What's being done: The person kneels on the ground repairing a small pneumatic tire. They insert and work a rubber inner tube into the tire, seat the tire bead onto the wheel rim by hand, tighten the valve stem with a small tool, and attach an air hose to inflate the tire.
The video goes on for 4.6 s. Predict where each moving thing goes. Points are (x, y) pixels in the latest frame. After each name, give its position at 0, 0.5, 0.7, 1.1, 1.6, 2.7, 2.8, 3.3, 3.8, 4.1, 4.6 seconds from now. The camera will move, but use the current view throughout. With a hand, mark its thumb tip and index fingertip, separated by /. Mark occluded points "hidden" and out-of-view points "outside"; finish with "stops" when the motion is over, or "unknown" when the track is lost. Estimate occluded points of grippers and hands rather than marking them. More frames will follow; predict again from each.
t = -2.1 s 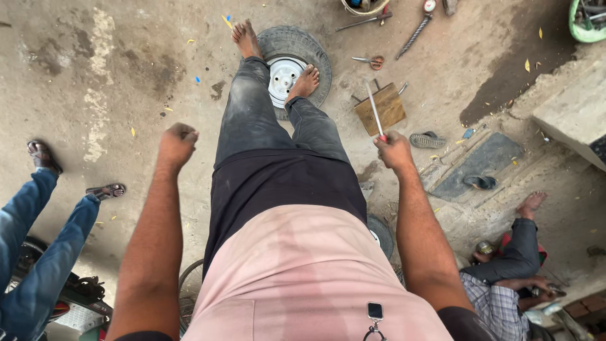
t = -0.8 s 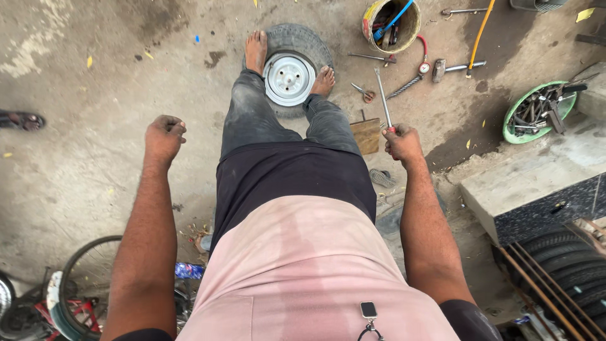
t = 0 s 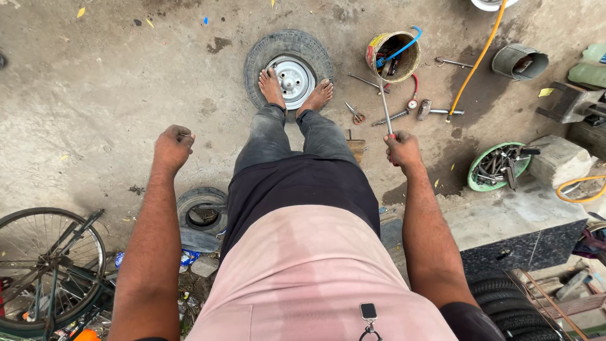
long red-handled screwdriver: (386, 114) (382, 121) (401, 107) (416, 76) (409, 82) (411, 70) (412, 72) (385, 62) (382, 80) (385, 89) (405, 73)
left hand: (192, 137)/(189, 134) (201, 135)/(200, 136) (227, 128)/(226, 129) (223, 144)/(220, 140) (189, 109)/(176, 99) (237, 145)/(237, 136) (235, 151)/(234, 144) (155, 109)/(153, 101) (184, 140)/(180, 137) (159, 116)/(155, 109) (199, 154)/(195, 148)
right hand: (383, 136)/(386, 140) (387, 140)/(392, 143) (407, 129)/(412, 133) (413, 109)/(418, 110) (412, 105)/(419, 105) (398, 88)/(402, 96) (397, 91)/(401, 98) (384, 81)/(390, 85) (381, 106)/(388, 111) (391, 106)/(401, 107) (401, 108)/(410, 114)

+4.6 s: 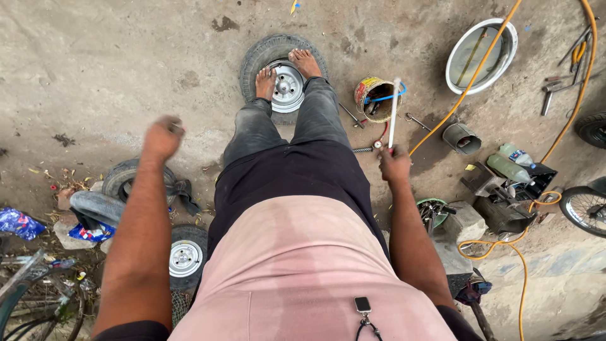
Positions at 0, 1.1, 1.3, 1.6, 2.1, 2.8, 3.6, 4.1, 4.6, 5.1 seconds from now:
long red-handled screwdriver: (393, 121) (365, 144) (368, 172) (378, 179) (358, 193) (333, 178) (308, 221) (317, 172) (310, 84) (301, 79)
left hand: (185, 129)/(181, 121) (147, 113)/(144, 106) (163, 109)/(162, 102) (234, 109)/(229, 100) (218, 132)/(212, 123) (164, 131)/(161, 127) (162, 139)/(160, 132) (223, 132)/(222, 126) (254, 153)/(252, 150) (257, 141)/(259, 138)
right hand: (381, 147)/(386, 155) (363, 171)/(368, 175) (361, 189)/(362, 193) (367, 195)/(366, 199) (348, 204)/(347, 207) (328, 195)/(332, 191) (310, 226)/(312, 220) (316, 193)/(321, 187) (317, 92)/(320, 90) (300, 93)/(303, 91)

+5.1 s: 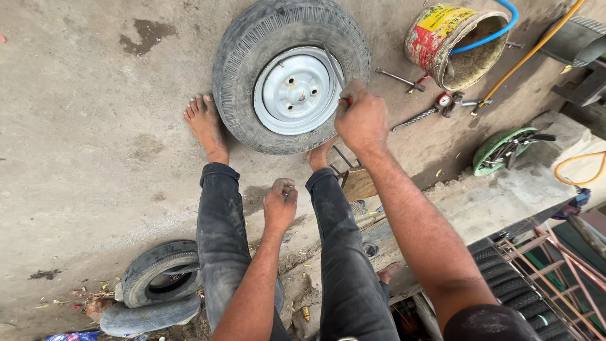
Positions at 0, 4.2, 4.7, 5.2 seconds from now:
small tire on white rim: (295, 83) (278, 84) (300, 86) (300, 86)
long red-handled screwdriver: (336, 76) (360, 57) (360, 57) hidden
small orange-handled valve tool: hidden (372, 94) (330, 126) (290, 81)
left hand: (292, 191)/(292, 184) (332, 19)/(315, 27) (330, 59)/(333, 42) (309, 189)/(305, 183)
right hand: (343, 103)/(347, 98) (370, 81)/(364, 76) (329, 114)/(331, 109) (279, 76)/(286, 77)

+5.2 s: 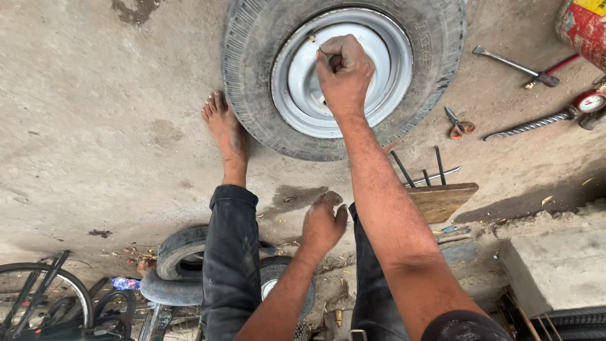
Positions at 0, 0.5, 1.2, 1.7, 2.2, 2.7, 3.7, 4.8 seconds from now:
small orange-handled valve tool: (333, 61) (332, 51) (301, 173) (357, 66) (339, 56) (336, 56) (335, 55) (326, 51)
left hand: (345, 208)/(341, 199) (344, 214)/(341, 203) (272, 169)/(286, 181) (297, 172)/(305, 176) (302, 174)/(310, 179) (303, 174)/(311, 180) (303, 177)/(309, 180) (303, 175)/(308, 175)
right hand: (319, 53)/(326, 55) (318, 45)/(327, 42) (287, 170)/(293, 170) (347, 60)/(348, 55) (330, 54)/(336, 50) (331, 58)/(331, 49) (328, 47)/(335, 62) (330, 50)/(326, 65)

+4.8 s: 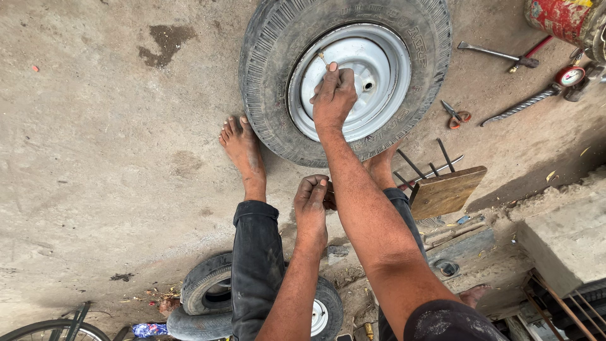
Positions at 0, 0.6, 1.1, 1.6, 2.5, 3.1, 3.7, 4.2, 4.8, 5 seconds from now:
small tire on white rim: (347, 79) (347, 79) (347, 79) (347, 79) (347, 79) (347, 79) (347, 79) (340, 68) (344, 71) (344, 75)
small orange-handled valve tool: (328, 66) (326, 67) (328, 67) (332, 73) (336, 77) (443, 96) (451, 83) stops
orange air hose with brass chuck: hidden hidden hidden hidden hidden hidden hidden hidden (581, 152) (567, 96)
left hand: (323, 181)/(328, 180) (325, 183)/(331, 181) (325, 182)/(332, 184) (326, 183)/(333, 183) (317, 180)/(325, 179) (329, 175)/(332, 175) (424, 62)/(424, 54) (406, 40)/(404, 16) (425, 49)/(422, 27) (435, 58)/(444, 31)
right hand: (332, 65)/(329, 79) (331, 64)/(325, 78) (332, 64)/(331, 78) (326, 67)/(332, 77) (332, 62)/(333, 82) (455, 85)/(453, 91) (509, 106)/(514, 108) (542, 95)/(542, 103) outside/(600, 106) outside/(598, 67)

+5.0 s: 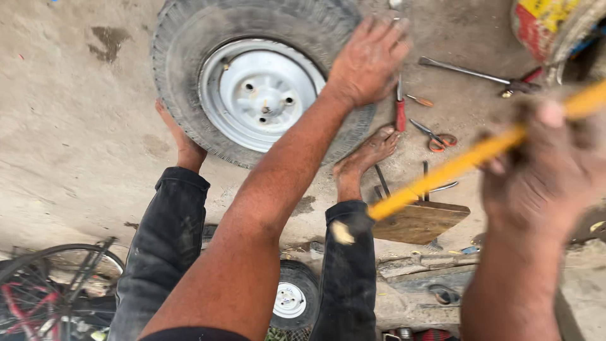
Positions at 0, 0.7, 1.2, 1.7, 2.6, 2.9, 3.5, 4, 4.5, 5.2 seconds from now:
orange air hose with brass chuck: (478, 154) (326, 17) outside (335, 7) (338, 14) (338, 14) (332, 20) (330, 21) (332, 22) (339, 24)
left hand: (392, 72)/(404, 42) (283, 104)/(298, 109) (278, 82)/(272, 70) (280, 80)/(272, 63) (275, 83)/(267, 66) (273, 81)/(264, 66) (255, 79)/(227, 56) (270, 81)/(228, 27) (272, 83)/(231, 26) (268, 87)/(226, 27)
right hand: (532, 116)/(524, 123) (295, 95)/(287, 78) (298, 71)/(293, 51) (289, 77)/(286, 53) (280, 77)/(274, 60) (283, 75)/(277, 59) (278, 75)/(277, 59) (274, 76)/(274, 60) (271, 78)/(271, 58) (277, 79)/(275, 60)

